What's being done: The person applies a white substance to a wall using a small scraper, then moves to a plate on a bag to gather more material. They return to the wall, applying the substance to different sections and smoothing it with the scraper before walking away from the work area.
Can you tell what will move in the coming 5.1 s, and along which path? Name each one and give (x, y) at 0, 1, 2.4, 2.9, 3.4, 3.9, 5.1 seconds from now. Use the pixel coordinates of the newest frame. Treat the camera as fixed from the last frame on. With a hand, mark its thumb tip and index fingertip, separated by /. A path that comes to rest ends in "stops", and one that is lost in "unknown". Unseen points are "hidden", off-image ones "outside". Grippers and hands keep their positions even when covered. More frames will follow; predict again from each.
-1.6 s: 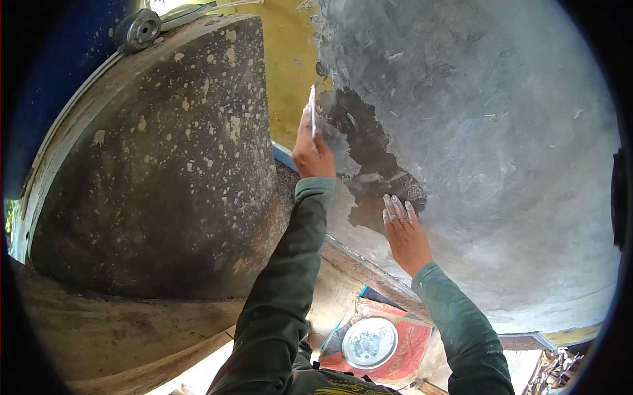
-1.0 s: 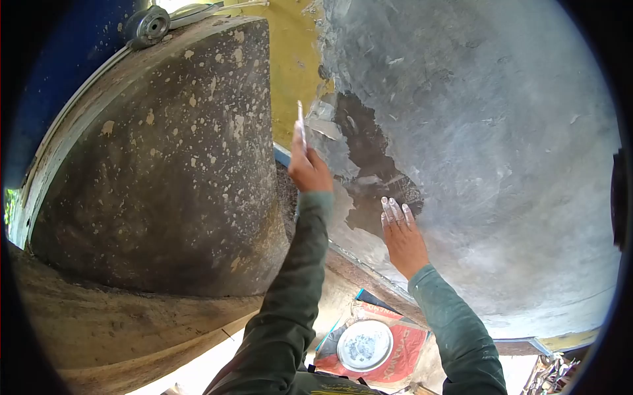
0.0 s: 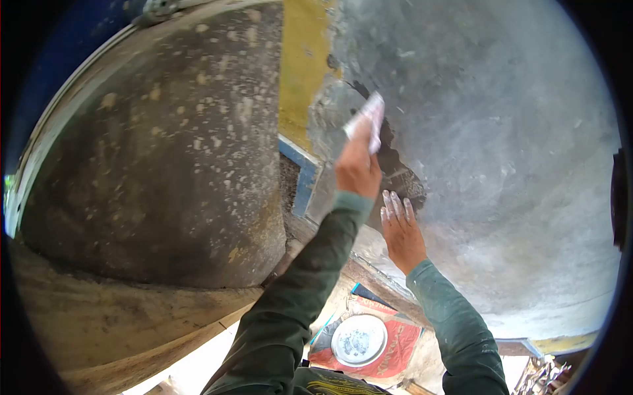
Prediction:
small red plastic scraper: (367, 122) (318, 89) (318, 111) (301, 138) (334, 151) (316, 152) (352, 81)
left hand: (369, 148)/(367, 120) (326, 114)/(315, 86) (321, 127)/(313, 106) (307, 150)/(299, 137) (339, 166)/(331, 149) (322, 162)/(310, 154) (354, 103)/(354, 71)

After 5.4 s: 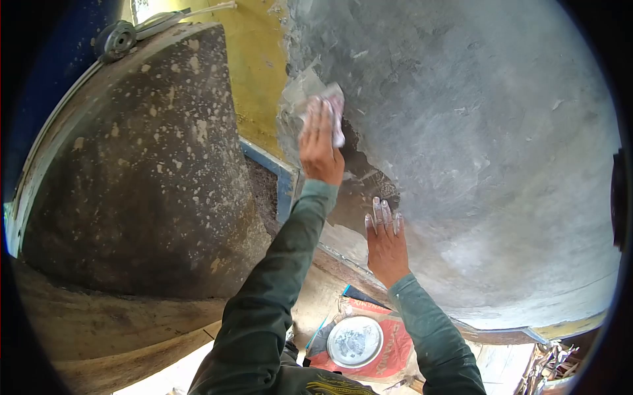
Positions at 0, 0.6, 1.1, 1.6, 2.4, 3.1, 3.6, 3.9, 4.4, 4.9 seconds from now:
small red plastic scraper: (329, 114) (261, 107) (309, 80) (306, 123) (354, 161) (318, 95) (267, 125) (319, 128) (319, 88) (260, 127)
left hand: (327, 134)/(325, 104) (267, 120)/(259, 105) (310, 106)/(302, 80) (302, 148)/(296, 121) (346, 182)/(354, 155) (332, 119)/(314, 96) (278, 145)/(263, 127) (324, 153)/(315, 127) (329, 115)/(318, 86) (266, 142)/(256, 126)
right hand: (375, 241)/(372, 216) (365, 286)/(364, 257) (385, 332)/(387, 313) (380, 332)/(383, 313) (378, 342)/(382, 324) (376, 355)/(377, 338) (377, 348)/(377, 331) (373, 361)/(374, 346) (376, 358)/(377, 343) (380, 362)/(382, 348)

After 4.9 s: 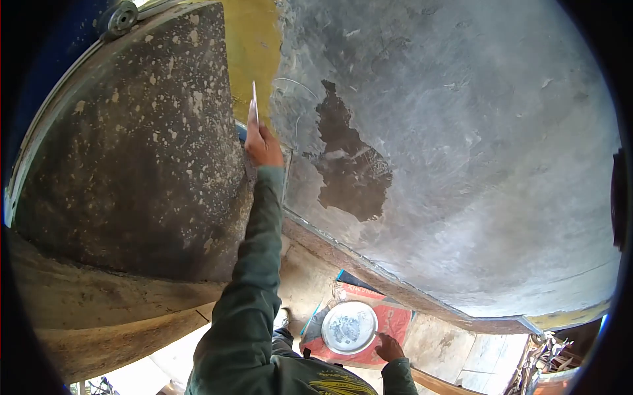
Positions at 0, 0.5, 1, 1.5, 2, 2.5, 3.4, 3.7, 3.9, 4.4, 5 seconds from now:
small red plastic scraper: (254, 106) (304, 128) (353, 153) (280, 129) (264, 136) (273, 126) (290, 125) (270, 118) (289, 69) (257, 115) (360, 153)
left hand: (259, 120)/(250, 105) (304, 150)/(296, 130) (348, 170)/(349, 146) (286, 143)/(279, 132) (269, 149)/(262, 137) (283, 135)/(273, 127) (300, 144)/(290, 129) (277, 125)/(267, 109) (298, 90)/(284, 71) (268, 138)/(257, 121) (351, 170)/(365, 147)
right hand: (375, 347)/(377, 332) (375, 342)/(375, 326) (372, 344)/(372, 329) (371, 348)/(372, 334) (374, 338)/(375, 322) (372, 350)/(372, 336) (360, 346)/(359, 331) (366, 341)/(365, 326) (365, 344)/(365, 329) stops

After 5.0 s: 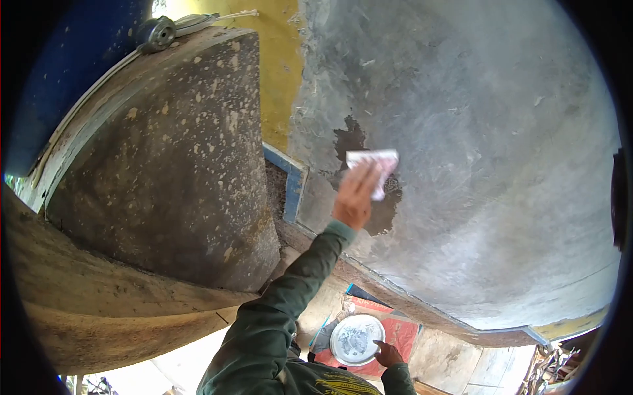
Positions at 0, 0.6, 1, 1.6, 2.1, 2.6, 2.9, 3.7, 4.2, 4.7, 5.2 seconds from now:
small red plastic scraper: (373, 171) (322, 157) (346, 304) (360, 342) (370, 335) (362, 347) (356, 346) (313, 245) (289, 144) (283, 119) (363, 139)
left hand: (365, 186)/(378, 165) (327, 179)/(322, 159) (338, 307)/(339, 299) (357, 347)/(365, 341) (366, 339)/(373, 334) (358, 351)/(366, 347) (354, 347)/(354, 342) (309, 253)/(304, 244) (290, 152)/(282, 145) (282, 125)/(278, 115) (353, 161)/(344, 138)
right hand: (374, 355)/(375, 341) (371, 359)/(371, 346) (378, 358)/(379, 345) (374, 366)/(375, 364) (378, 382)/(379, 378) (378, 379)/(380, 375) (383, 378)/(385, 374) (395, 373)/(396, 369) (377, 275)/(381, 259) (376, 305)/(378, 293) (370, 309)/(370, 298)

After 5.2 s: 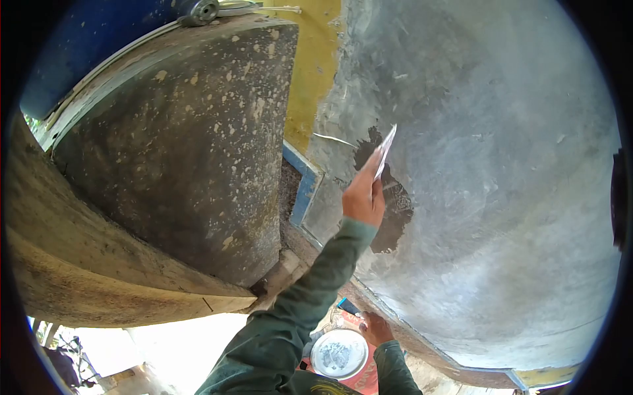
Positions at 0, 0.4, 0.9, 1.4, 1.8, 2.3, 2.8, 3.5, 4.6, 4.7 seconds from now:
small red plastic scraper: (385, 152) (305, 148) (319, 143) (395, 163) (318, 175) (326, 172) (373, 179) (360, 162) (344, 143) (318, 128)
left hand: (371, 172)/(366, 147) (305, 152)/(302, 144) (323, 150)/(320, 143) (392, 187)/(387, 165) (317, 179)/(315, 171) (326, 174)/(323, 168) (374, 187)/(363, 174) (361, 171)/(352, 156) (343, 150)/(339, 141) (319, 134)/(316, 128)
right hand: (359, 325)/(361, 314) (358, 331)/(363, 319) (360, 335)/(363, 325) (359, 334)/(361, 323) (359, 341)/(361, 331) (359, 345)/(360, 337) (356, 341)/(359, 332) (347, 327)/(350, 314) (379, 244)/(387, 217) (380, 244)/(387, 218)

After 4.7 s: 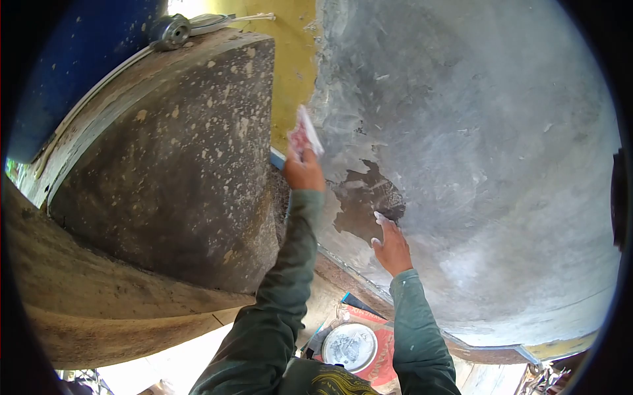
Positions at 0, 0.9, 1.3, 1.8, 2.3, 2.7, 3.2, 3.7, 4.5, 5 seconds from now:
small red plastic scraper: (304, 135) (342, 194) (367, 257) (368, 261) (326, 194) (353, 149) (346, 167) (329, 125) (354, 199) (330, 156)
left hand: (305, 142)/(302, 135) (328, 199)/(324, 188) (360, 266)/(353, 256) (367, 275)/(373, 271) (371, 277)/(362, 262) (368, 269)/(355, 254) (380, 248)/(367, 228) (379, 250)/(367, 229) (376, 252)/(367, 232) (377, 258)/(367, 237)
right hand: (376, 241)/(381, 215) (365, 258)/(366, 242) (372, 288)/(374, 275) (376, 275)/(374, 266) (350, 207)/(333, 199) (372, 171)/(362, 160) (370, 173)/(363, 168) (347, 124)/(343, 121) (380, 211)/(367, 203) (343, 164)/(340, 158)

